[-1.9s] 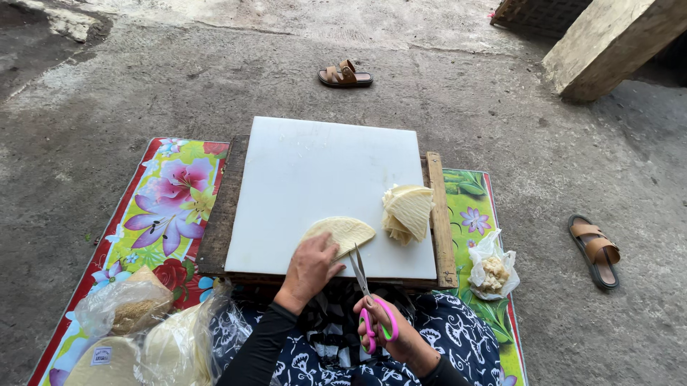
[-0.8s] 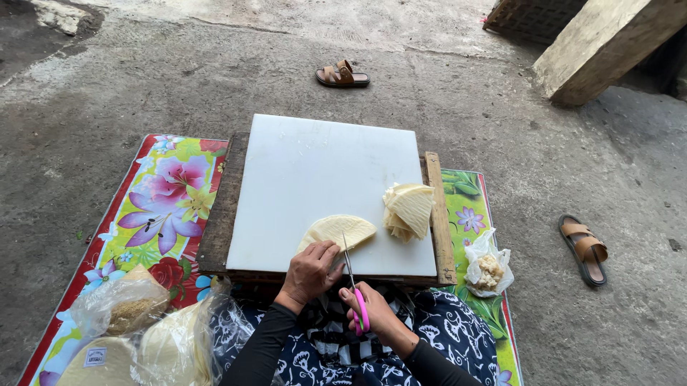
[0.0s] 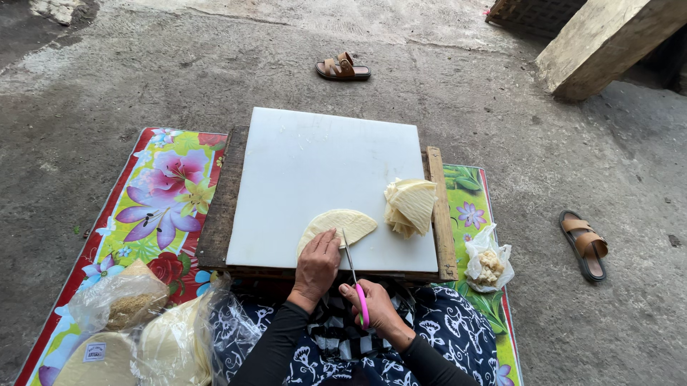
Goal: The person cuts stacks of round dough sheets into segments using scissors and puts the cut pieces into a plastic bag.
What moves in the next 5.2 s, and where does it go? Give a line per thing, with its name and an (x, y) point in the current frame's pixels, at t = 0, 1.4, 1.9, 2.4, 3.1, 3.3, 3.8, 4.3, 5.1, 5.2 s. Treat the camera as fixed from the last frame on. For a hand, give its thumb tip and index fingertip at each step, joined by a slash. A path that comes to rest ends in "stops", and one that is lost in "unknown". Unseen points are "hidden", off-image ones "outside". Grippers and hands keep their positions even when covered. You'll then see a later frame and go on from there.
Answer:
pink-handled scissors: (357, 287) (354, 267) (352, 256) (353, 253) (365, 265) (367, 292) (354, 323) (350, 318) (341, 296) (340, 295)
folded stack of dough sheets: (337, 227) (336, 230) (335, 229) (333, 230) (324, 234) (319, 237) (318, 242) (318, 238) (312, 237) (311, 237)
left hand: (335, 249)/(336, 237) (338, 255)/(337, 242) (340, 252)/(340, 243) (339, 252)/(340, 243) (328, 257)/(334, 248) (314, 266)/(321, 248) (310, 270)/(305, 248) (319, 256)/(311, 246) (311, 264)/(315, 254) (312, 264)/(314, 254)
right hand: (342, 285)/(350, 300) (339, 265)/(347, 282) (342, 253)/(349, 273) (343, 251)/(350, 271) (351, 275)/(359, 281) (357, 309)/(358, 304) (352, 329)/(342, 336) (347, 321)/(339, 329) (330, 300)/(333, 309) (328, 298)/(331, 307)

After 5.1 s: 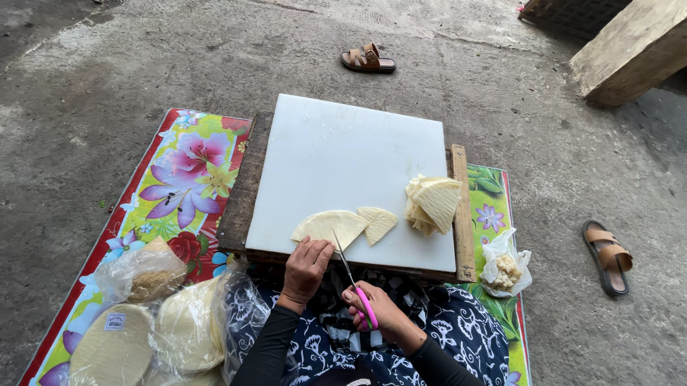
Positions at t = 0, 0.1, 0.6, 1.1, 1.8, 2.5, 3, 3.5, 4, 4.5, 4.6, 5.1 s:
pink-handled scissors: (355, 287) (355, 287) (353, 288) (345, 275) (344, 265) (345, 258) (342, 251) (368, 271) (453, 338) (441, 335) (443, 335) (448, 337)
folded stack of dough sheets: (330, 227) (329, 227) (328, 228) (327, 229) (323, 227) (319, 229) (317, 228) (325, 232) (330, 236) (351, 230) (351, 232) (380, 225)
left hand: (327, 254)/(332, 244) (328, 254)/(331, 244) (328, 253)/(331, 244) (328, 254)/(331, 243) (329, 254)/(331, 243) (330, 256)/(331, 244) (330, 255)/(331, 247) (320, 235)/(311, 224) (329, 233)/(320, 225) (348, 235)/(341, 214) (349, 235)/(343, 216) (379, 230)/(375, 202)
right hand: (344, 291)/(347, 300) (342, 289)/(345, 298) (338, 289)/(343, 301) (335, 273)/(339, 290) (333, 265)/(340, 280) (332, 260)/(342, 272) (333, 250)/(338, 267) (366, 277)/(357, 273) (440, 340)/(436, 335) (428, 335)/(425, 329) (429, 336)/(426, 330) (431, 337)/(430, 332)

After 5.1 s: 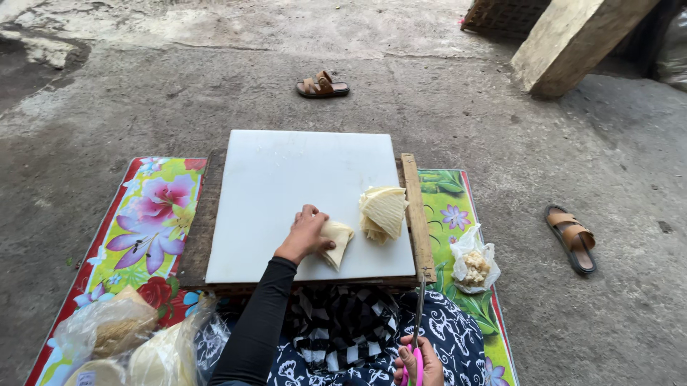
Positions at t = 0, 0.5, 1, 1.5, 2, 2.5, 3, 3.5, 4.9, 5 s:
pink-handled scissors: (415, 343) (411, 345) (428, 326) (410, 326) (345, 273) (322, 247) stops
folded stack of dough sheets: (336, 241) (323, 223) (375, 175) (356, 180) stops
clear plastic bag: (213, 341) (213, 341) (213, 341) (213, 341) (213, 341) (213, 341) (203, 378) outside (275, 189) (265, 196)
left hand: (336, 246)/(330, 220) (326, 224)/(319, 203) (373, 174)/(366, 160) (267, 243)/(258, 235) unknown
right hand: (401, 346)/(402, 341) (394, 348)/(398, 341) (395, 331)/(408, 320) (387, 342)/(405, 316) (343, 291)/(360, 263) (333, 257)/(340, 244) (309, 291)/(314, 275) (253, 286)/(256, 283) (329, 148)/(332, 142) (310, 168)/(320, 139)

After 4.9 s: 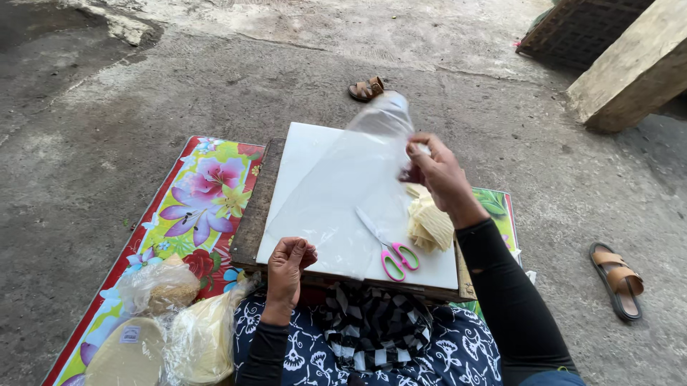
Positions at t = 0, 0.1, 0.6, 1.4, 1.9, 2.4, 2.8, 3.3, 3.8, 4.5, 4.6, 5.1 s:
pile of cut dough wedges: (430, 223) (430, 223) (430, 223) (435, 220) (430, 218) (427, 215) (427, 215) (426, 215) (424, 214) (431, 214) (435, 213) (447, 211)
clear plastic bag: (349, 182) (335, 188) (318, 211) (339, 211) stops
left hand: (301, 244)/(304, 244) (302, 245)/(302, 248) (315, 261)/(307, 267) (325, 244)/(319, 243) (335, 245)/(330, 239) (332, 246)/(327, 240) (333, 248)/(328, 241) stops
right hand: (408, 149)/(409, 144) (385, 167)/(398, 139) (332, 238)/(337, 233) (405, 244)/(431, 206) (408, 237)/(435, 204) (423, 226)/(439, 199) (420, 223)/(441, 198) (419, 232)/(440, 200) (420, 228)/(444, 198) (431, 227)/(447, 198) (436, 226)/(450, 198) (440, 226)/(455, 200)

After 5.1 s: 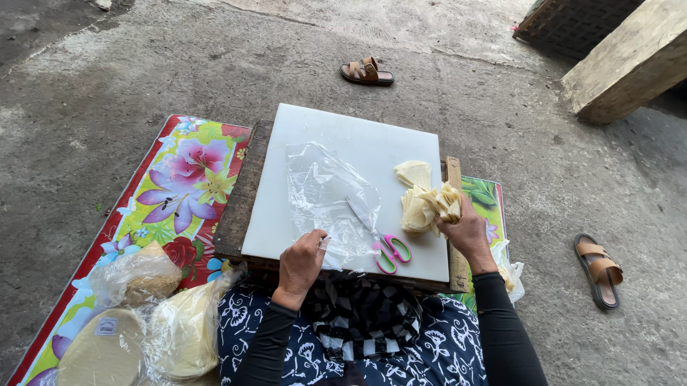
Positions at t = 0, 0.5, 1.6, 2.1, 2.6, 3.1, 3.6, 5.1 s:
pile of cut dough wedges: (444, 203) (459, 202) (357, 262) (331, 220) (299, 195) (297, 187) (304, 189) (304, 189)
stack of cut dough wedges: (416, 212) (416, 212) (416, 212) (416, 212) (416, 212) (416, 212) (416, 212) (367, 306)
clear plastic bag: (332, 205) (332, 206) (329, 204) (333, 225) (322, 218) (322, 216) (329, 214) (322, 216)
left hand: (328, 241)/(324, 235) (327, 241)/(323, 233) (355, 260)/(357, 248) (385, 304)/(390, 293) (357, 270)/(362, 255) (358, 267)/(362, 254) stops
right hand: (436, 218)/(453, 192) (451, 214)/(461, 195) (359, 263)/(353, 256) (338, 240)/(335, 219) (307, 200)/(324, 194) (303, 206)/(293, 185) (417, 255)/(416, 248) (374, 297)/(362, 270)

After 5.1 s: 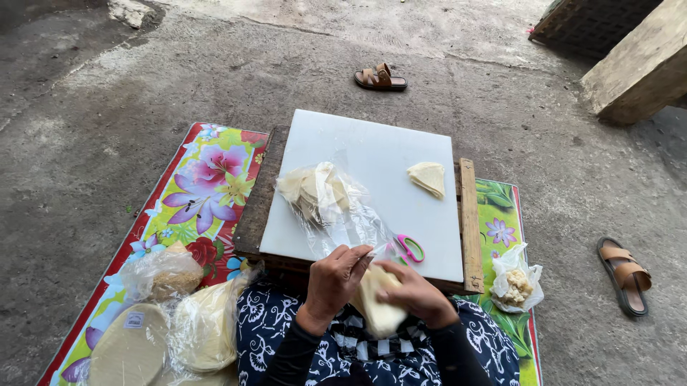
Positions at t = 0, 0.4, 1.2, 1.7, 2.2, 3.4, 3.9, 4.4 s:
folded stack of dough sheets: (427, 177) (427, 177) (427, 177) (427, 180) (420, 285) hidden hidden hidden
stack of cut dough wedges: (378, 300) (319, 230) (327, 221) (327, 221) (327, 221) (327, 221) hidden hidden
clear plastic bag: (334, 211) (331, 212) (336, 213) (338, 210) (330, 211) (336, 206) (188, 304) hidden
left hand: (369, 257)/(369, 246) (369, 262)/(372, 251) (379, 266)/(376, 260) (375, 262)/(372, 256) (374, 248)/(370, 242) (359, 237)/(367, 229) (151, 248)/(103, 213) (111, 364)/(69, 362)
right hand: (385, 293)/(374, 267) (336, 231)/(326, 215) (440, 191)/(436, 184) (429, 182)/(436, 166) (425, 268)/(416, 250) (403, 261)/(398, 252) (424, 307)/(421, 301) (400, 301)/(397, 294)

